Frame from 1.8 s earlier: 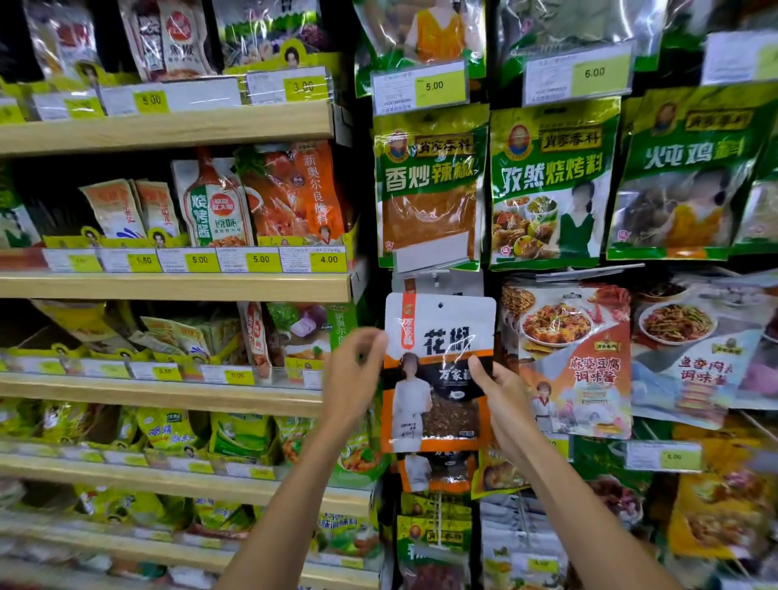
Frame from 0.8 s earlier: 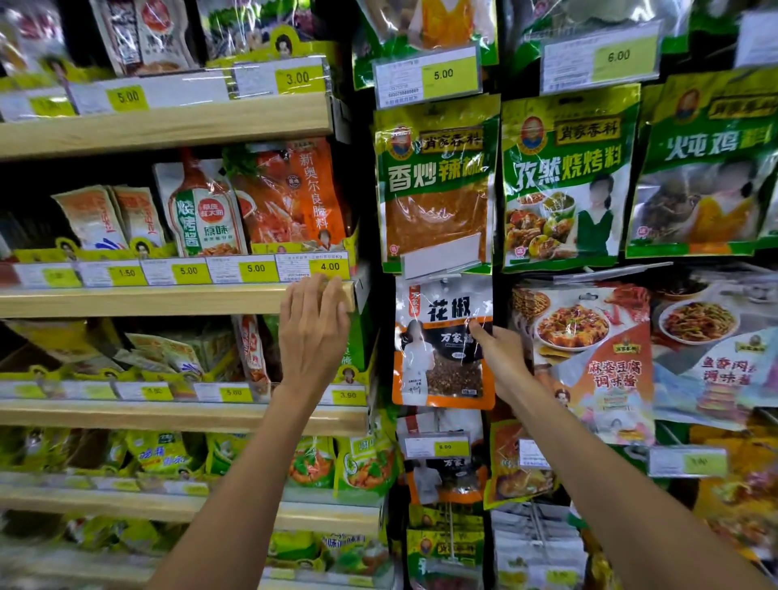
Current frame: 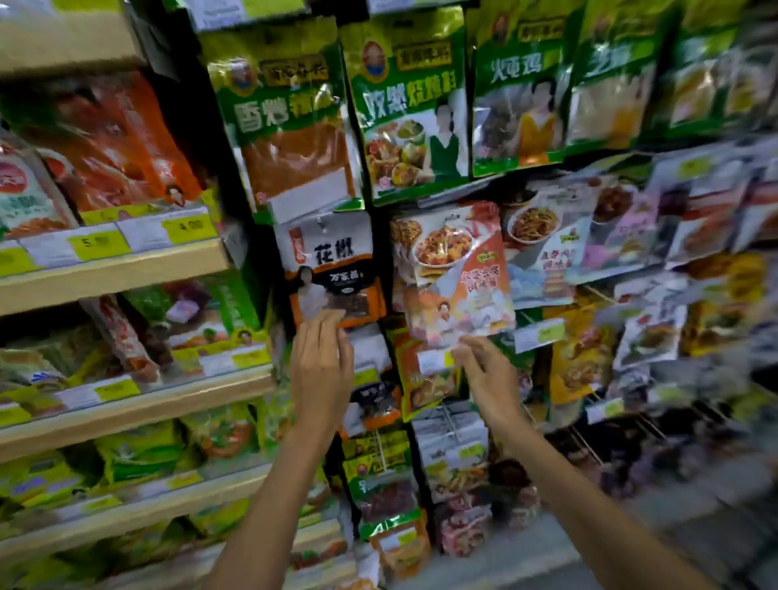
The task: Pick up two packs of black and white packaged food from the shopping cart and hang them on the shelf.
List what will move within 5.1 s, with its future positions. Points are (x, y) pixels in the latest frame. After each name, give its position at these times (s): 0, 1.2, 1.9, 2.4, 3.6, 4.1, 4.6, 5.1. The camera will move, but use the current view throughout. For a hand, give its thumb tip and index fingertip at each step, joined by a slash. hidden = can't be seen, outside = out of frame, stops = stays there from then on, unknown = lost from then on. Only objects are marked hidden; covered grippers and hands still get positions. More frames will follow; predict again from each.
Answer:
black and white peppercorn pack: hidden outside outside outside outside outside (642, 383) (429, 359)
black and white peppercorn pack: hidden outside outside outside outside outside (553, 430) (272, 415)
left hand: (340, 325)/(339, 314) outside outside outside outside outside (535, 440)/(484, 477) (259, 418)/(233, 442)
right hand: (458, 344)/(452, 341) outside outside outside outside outside (669, 408)/(623, 393) (440, 370)/(445, 370)

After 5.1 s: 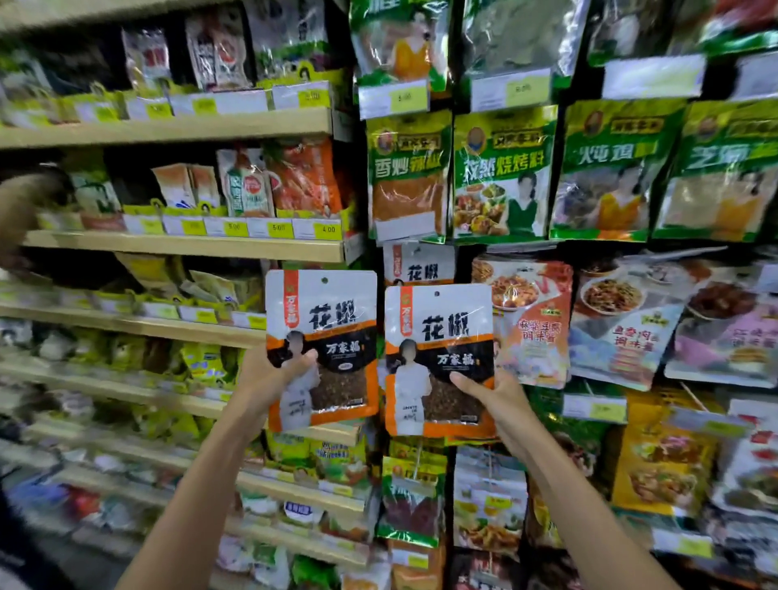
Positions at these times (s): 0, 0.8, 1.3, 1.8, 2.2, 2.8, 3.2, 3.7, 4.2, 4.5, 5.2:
black and white peppercorn pack: (440, 360) (413, 315) (410, 301) (416, 297) (417, 288) (404, 250) hidden hidden hidden hidden hidden
black and white peppercorn pack: (322, 349) (315, 305) (317, 296) (322, 296) (336, 317) (396, 316) (402, 300) (406, 296) (411, 287) (399, 279) hidden
left hand: (317, 352)/(298, 359) (309, 312)/(294, 319) (314, 300)/(307, 290) (319, 302)/(314, 294) (333, 325)/(312, 334) (342, 274)/(342, 270) (326, 250)/(324, 240) (326, 250)/(325, 240) (326, 250)/(325, 240) (357, 278)/(361, 264) outside
right hand: (446, 371)/(458, 380) (423, 320)/(424, 320) (422, 307)/(427, 305) (421, 299)/(438, 297) (434, 311)/(437, 319) (426, 311)/(420, 317) (430, 296)/(423, 300) (434, 291)/(429, 300) (438, 283)/(447, 292) (445, 318)/(452, 312) outside

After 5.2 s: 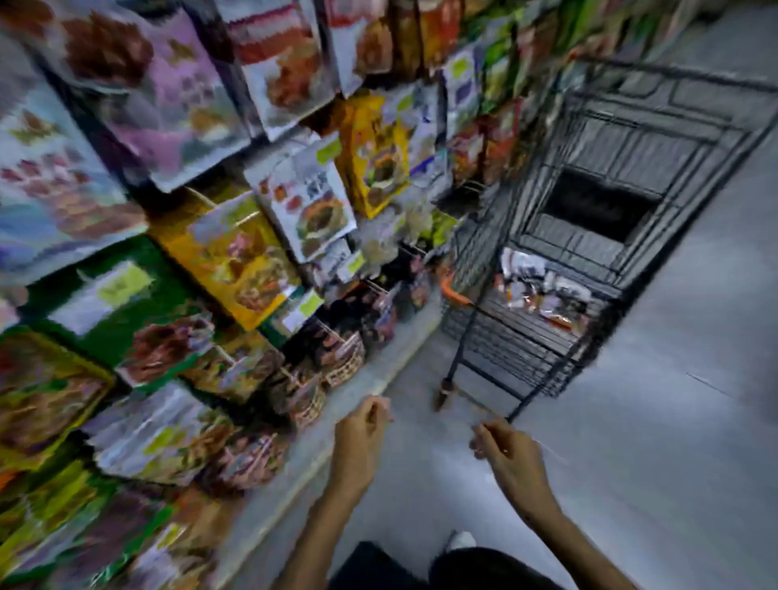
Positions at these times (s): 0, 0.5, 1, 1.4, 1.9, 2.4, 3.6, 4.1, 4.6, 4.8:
black and white peppercorn pack: (565, 302) (565, 302) (565, 302) (563, 299) (561, 312) (581, 297) (421, 148) outside outside outside
black and white peppercorn pack: (521, 277) (521, 277) (521, 277) (523, 274) (518, 282) (522, 261) (302, 178) hidden hidden hidden
left hand: (379, 408)/(392, 420) (493, 292)/(497, 294) (533, 236)/(534, 241) (521, 273)/(518, 274) (528, 282)/(514, 282) (525, 256)/(519, 256) (284, 173)/(268, 219) unknown
right hand: (478, 430)/(469, 441) (586, 339)/(578, 338) (598, 265)/(590, 265) (574, 296)/(576, 300) (559, 306)/(579, 319) (580, 294)/(591, 297) (449, 138)/(450, 153) outside outside outside

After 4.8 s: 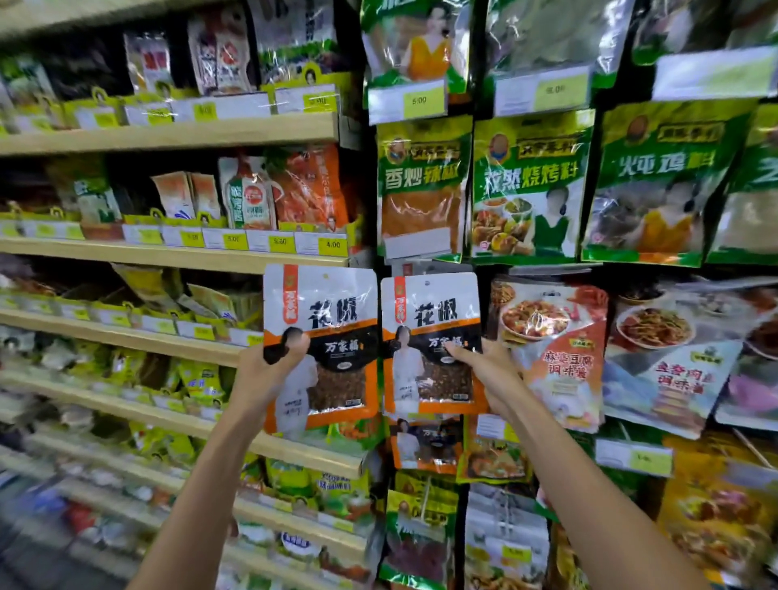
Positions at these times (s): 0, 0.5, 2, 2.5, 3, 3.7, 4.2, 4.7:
black and white peppercorn pack: (433, 343) (433, 327) hidden hidden hidden hidden hidden hidden
black and white peppercorn pack: (321, 347) (329, 325) (415, 326) (416, 316) (428, 299) stops
left hand: (306, 333)/(297, 349) (317, 318)/(310, 336) (336, 267)/(335, 255) (336, 270)/(335, 255) (357, 304)/(362, 286) outside outside outside
right hand: (444, 343)/(444, 342) (439, 324)/(440, 324) (442, 311)/(442, 327) (440, 303)/(444, 314) (466, 335)/(477, 328) outside unknown

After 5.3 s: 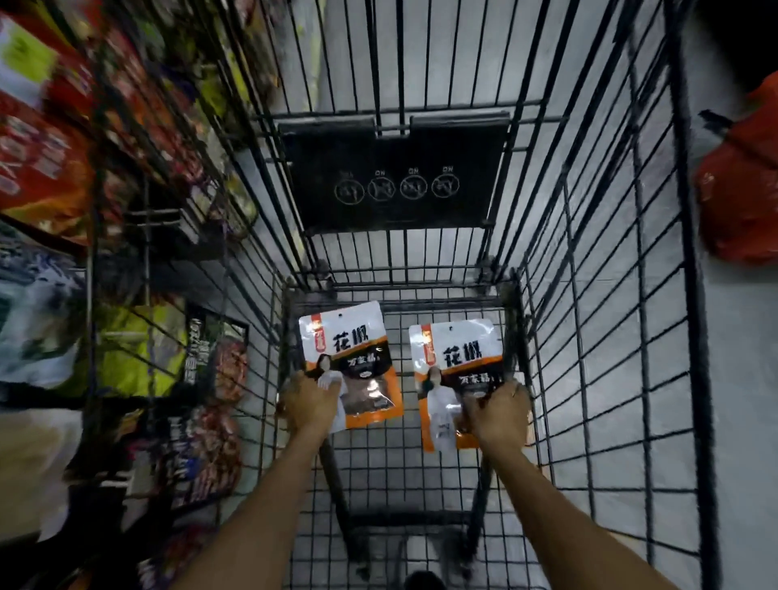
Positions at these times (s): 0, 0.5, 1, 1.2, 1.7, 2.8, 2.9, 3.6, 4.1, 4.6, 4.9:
black and white peppercorn pack: (459, 383) (461, 386) (484, 381) (486, 363) hidden hidden hidden hidden hidden hidden hidden
black and white peppercorn pack: (351, 365) (356, 366) (339, 367) (294, 367) hidden hidden hidden hidden hidden hidden hidden
left hand: (337, 377)/(308, 384) (352, 372)/(315, 364) (336, 379)/(318, 363) (288, 384)/(268, 374) unknown
right hand: (467, 395)/(506, 381) (464, 403)/(507, 378) (480, 397)/(496, 387) (483, 370)/(497, 372) unknown

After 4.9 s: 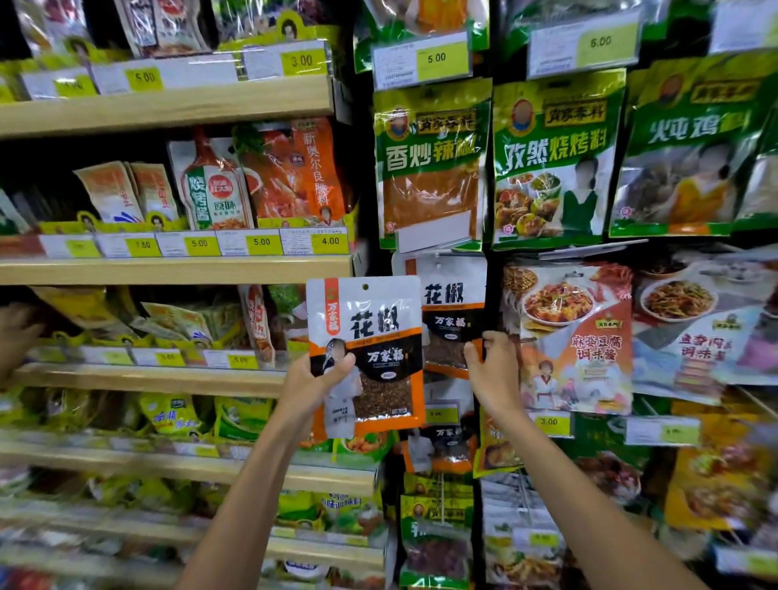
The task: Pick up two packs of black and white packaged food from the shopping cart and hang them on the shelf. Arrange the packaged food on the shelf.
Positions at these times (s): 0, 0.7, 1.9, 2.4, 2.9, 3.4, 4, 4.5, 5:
black and white peppercorn pack: (445, 311) (441, 260) hidden hidden hidden hidden hidden hidden hidden
black and white peppercorn pack: (366, 355) (443, 346) (442, 320) (437, 316) (438, 315) (437, 319) (437, 325) (430, 319) (430, 319)
pink and white mapo tofu sauce pack: (571, 338) (571, 338) (571, 338) (571, 338) (571, 338) (571, 338) (571, 338) (567, 333) (555, 334)
left hand: (360, 356)/(348, 362) (335, 259)/(330, 246) (337, 268)/(336, 253) (415, 309)/(393, 293) (412, 279)/(392, 287) (422, 280)/(402, 276) (410, 298)/(383, 290) (554, 333)/(504, 305) (550, 305)/(505, 300)
right hand: (468, 339)/(483, 330) (458, 327)/(460, 329) (456, 302)/(466, 310) (468, 303)/(498, 295) (468, 275)/(489, 284) (453, 287)/(479, 281) (459, 304)/(481, 288) (593, 326)/(629, 312) (561, 312)/(577, 303)

